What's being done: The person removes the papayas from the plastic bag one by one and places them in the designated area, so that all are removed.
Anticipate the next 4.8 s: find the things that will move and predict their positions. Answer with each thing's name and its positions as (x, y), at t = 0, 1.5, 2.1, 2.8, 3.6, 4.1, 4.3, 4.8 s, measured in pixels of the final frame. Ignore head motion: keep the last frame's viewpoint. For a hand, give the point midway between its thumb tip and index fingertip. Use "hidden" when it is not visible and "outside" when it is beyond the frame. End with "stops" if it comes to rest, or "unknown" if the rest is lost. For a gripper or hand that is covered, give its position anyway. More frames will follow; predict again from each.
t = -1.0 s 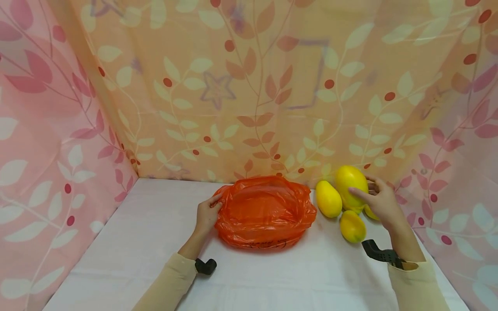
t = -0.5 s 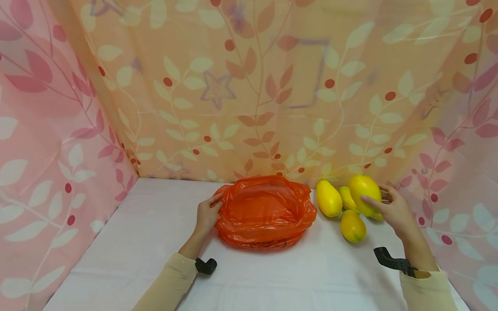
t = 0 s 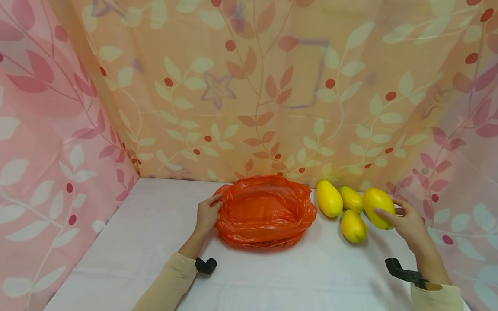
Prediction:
yellow papaya: (379, 208) (377, 227) stops
right hand: (386, 205) (385, 223) (382, 225) (385, 226) (392, 216) (377, 213) (369, 215) unknown

